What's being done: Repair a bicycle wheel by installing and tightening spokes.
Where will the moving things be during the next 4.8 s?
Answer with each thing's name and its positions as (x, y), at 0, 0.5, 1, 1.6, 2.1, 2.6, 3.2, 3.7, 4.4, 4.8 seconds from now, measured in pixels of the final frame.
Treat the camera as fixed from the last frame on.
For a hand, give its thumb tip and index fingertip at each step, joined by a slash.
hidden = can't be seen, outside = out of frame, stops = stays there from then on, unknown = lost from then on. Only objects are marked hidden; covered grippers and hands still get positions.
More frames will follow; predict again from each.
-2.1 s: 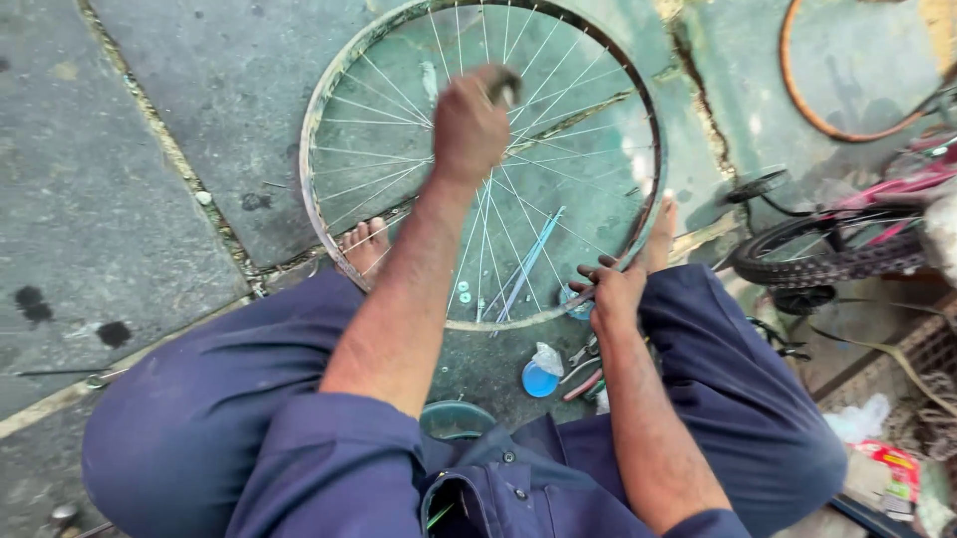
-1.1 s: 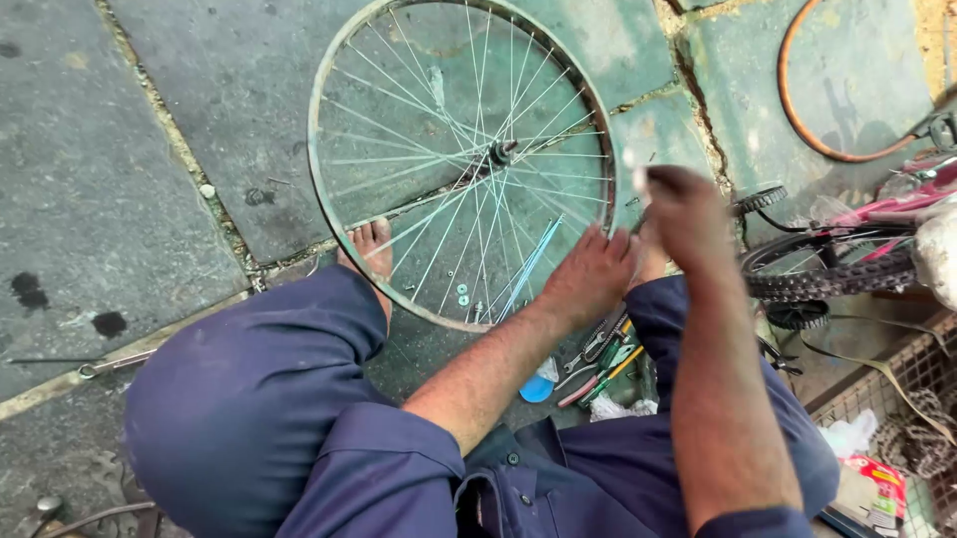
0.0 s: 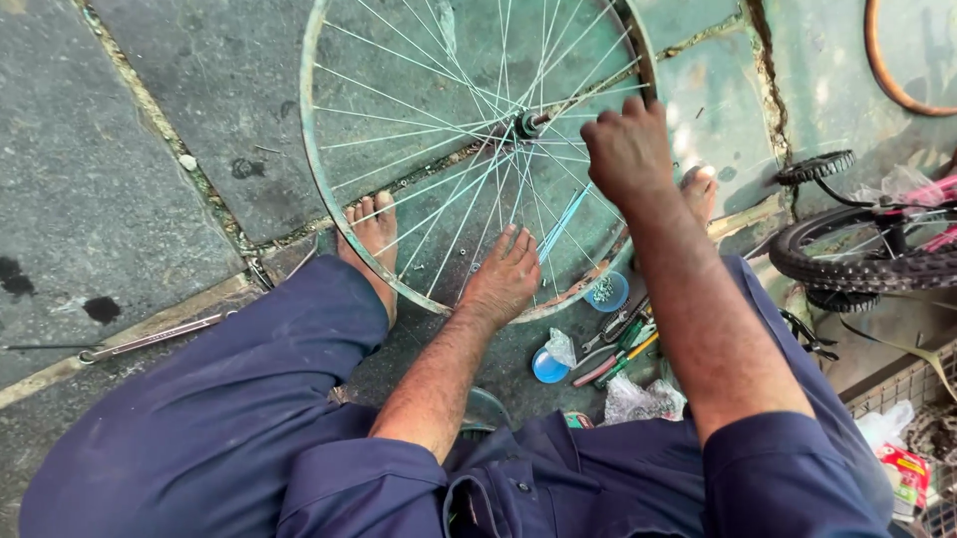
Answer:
bicycle wheel without tire: (481, 131) (481, 129) (499, 151) (486, 167) (480, 179) (479, 184) stops
left hand: (522, 282)/(530, 260) (519, 276)/(518, 267) (486, 250)/(485, 245) (523, 313)/(522, 307) (518, 319)/(521, 313) (520, 320)/(519, 312) (522, 325)/(524, 310) (523, 320)/(524, 304) (525, 316)/(524, 298) (525, 312)/(524, 293)
right hand: (601, 149)/(591, 149) (558, 247)/(558, 245) (529, 280)/(530, 278) (538, 286)/(535, 288) (537, 285)/(535, 285) (537, 286)/(535, 284) (537, 285)/(534, 281) (531, 280)/(534, 281) (530, 277)/(531, 272) (530, 275)/(529, 271)

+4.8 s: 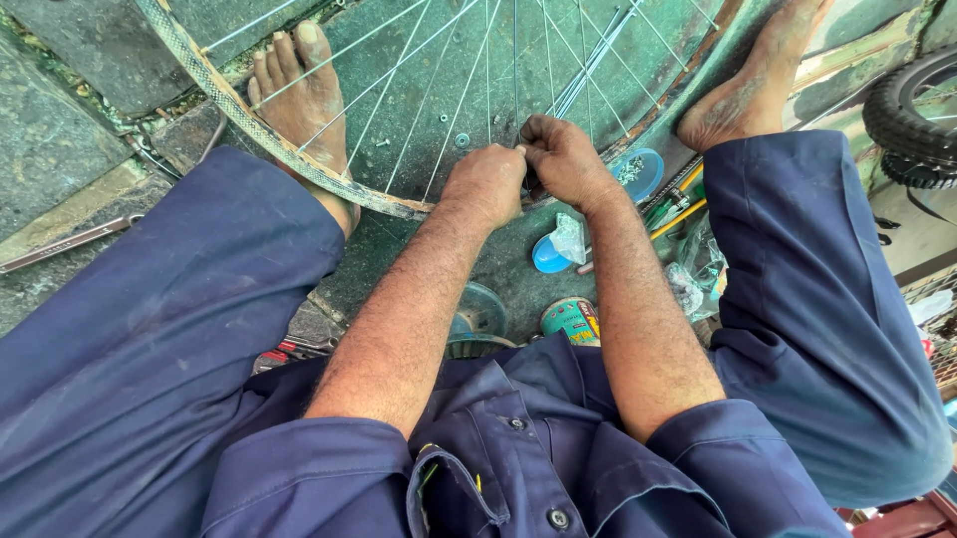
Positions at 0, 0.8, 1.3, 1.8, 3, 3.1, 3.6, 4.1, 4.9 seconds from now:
bicycle wheel without tire: (440, 12) (441, 19) outside outside outside outside outside outside outside
left hand: (509, 202)/(509, 175) (508, 199)/(511, 175) (513, 205)/(515, 173) (520, 98)/(521, 86) (451, 234)/(452, 220) (452, 234)/(452, 217) (450, 241)/(449, 227) (449, 237)/(448, 219) (442, 233)/(438, 214)
right hand: (518, 150)/(518, 145) (518, 151)/(519, 148) (530, 151)/(529, 153) (569, 137)/(575, 118) (589, 150)/(600, 141) (579, 156)/(596, 148) (554, 162)/(572, 147) stops

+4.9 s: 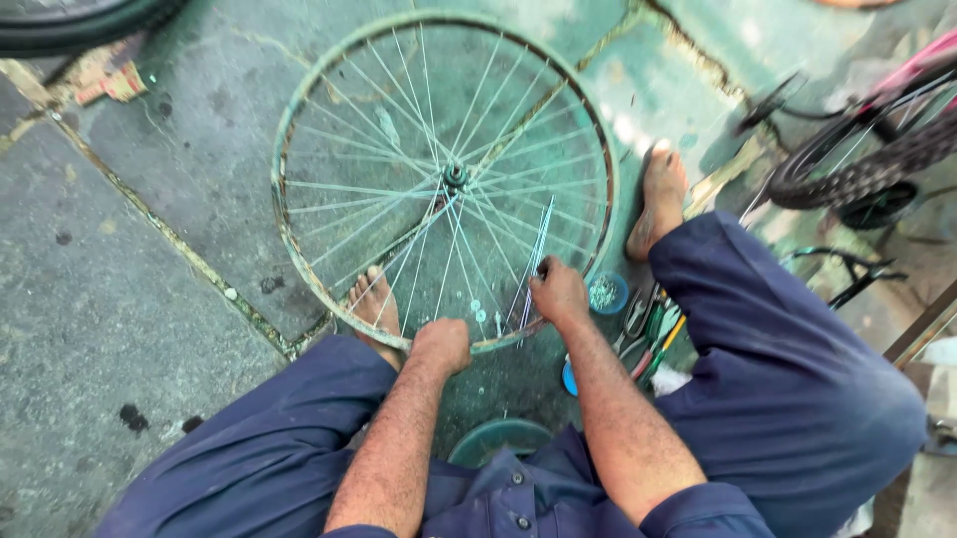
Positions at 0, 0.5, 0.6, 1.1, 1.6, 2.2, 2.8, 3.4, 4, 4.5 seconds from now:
bicycle wheel without tire: (446, 181) (437, 184) (433, 187) (430, 183) (417, 197) (404, 195) stops
left hand: (459, 357)/(456, 345) (458, 330)/(459, 319) (456, 331)/(457, 320) (445, 319)/(445, 308) (432, 324)/(429, 315) (416, 328)/(416, 317) (417, 329)/(415, 311) (430, 344)/(420, 321) (421, 331)/(426, 320) (422, 319)/(428, 313)
right hand: (531, 278)/(543, 270) (566, 227)/(590, 213) (588, 221)/(630, 215) (545, 239)/(574, 238) (534, 236)/(559, 225) (515, 253)/(532, 234) (516, 254)/(536, 234) (515, 257)/(543, 231) (515, 258)/(542, 231) (515, 254)/(535, 228)

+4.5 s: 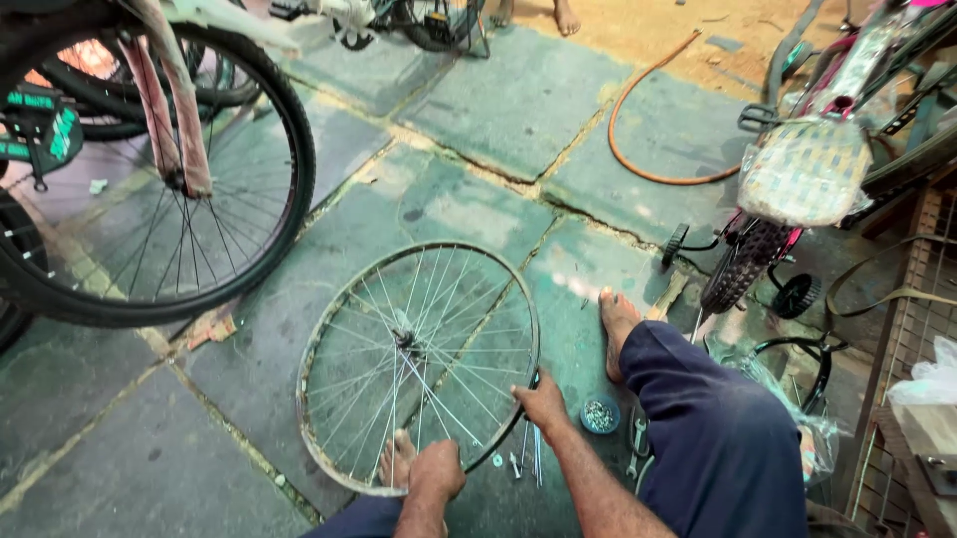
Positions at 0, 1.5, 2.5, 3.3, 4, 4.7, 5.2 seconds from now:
bicycle wheel without tire: (419, 366) (421, 368) (413, 377) (402, 371) (405, 370) (413, 373) (415, 386)
left hand: (448, 467)/(454, 462) (446, 483)/(448, 474) (448, 481)/(447, 471) (443, 456)/(445, 452) (443, 462)/(445, 456) (454, 470)/(452, 460) (470, 434)/(453, 414)

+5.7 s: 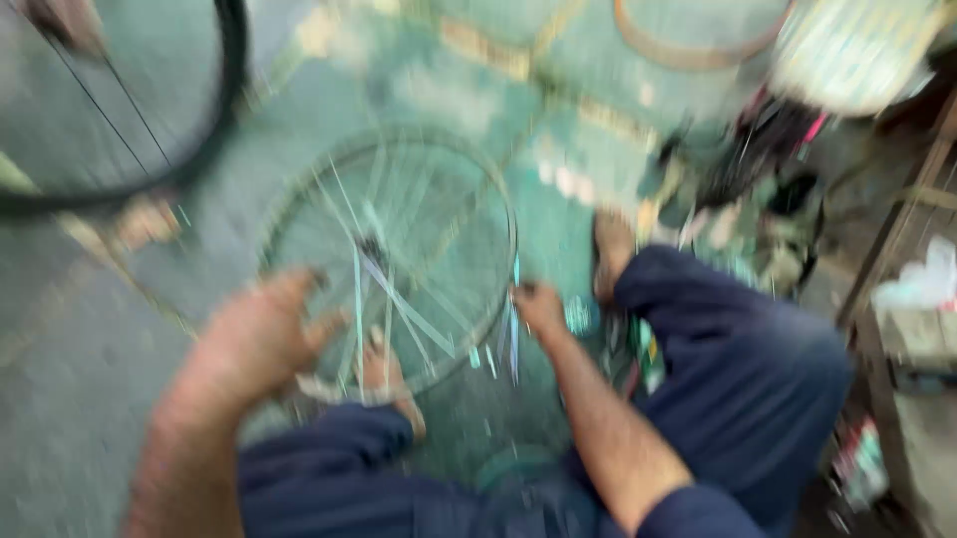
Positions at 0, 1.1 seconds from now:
bicycle wheel without tire: (389, 266) (333, 228)
left hand: (341, 318)/(314, 281) (356, 351)/(323, 328)
right hand: (511, 288)/(520, 283) (519, 330)/(529, 327)

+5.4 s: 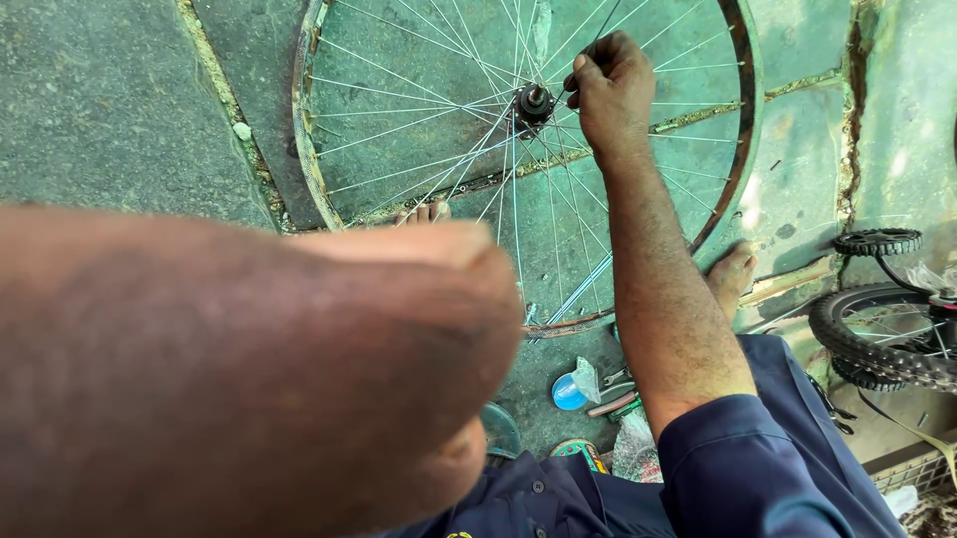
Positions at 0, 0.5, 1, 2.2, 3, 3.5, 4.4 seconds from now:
bicycle wheel without tire: (528, 120) (528, 120) (528, 120) (630, 160) (562, 157) (561, 167) (557, 168)
single thin metal spoke: (592, 45) hidden hidden hidden (535, 133) (529, 149) (526, 148)
right hand: (581, 59)/(582, 63) (552, 80)/(559, 79) (534, 259)/(534, 223) (635, 327)/(676, 285) (530, 379)/(557, 350) (529, 379)/(550, 351) (524, 377)/(543, 350)

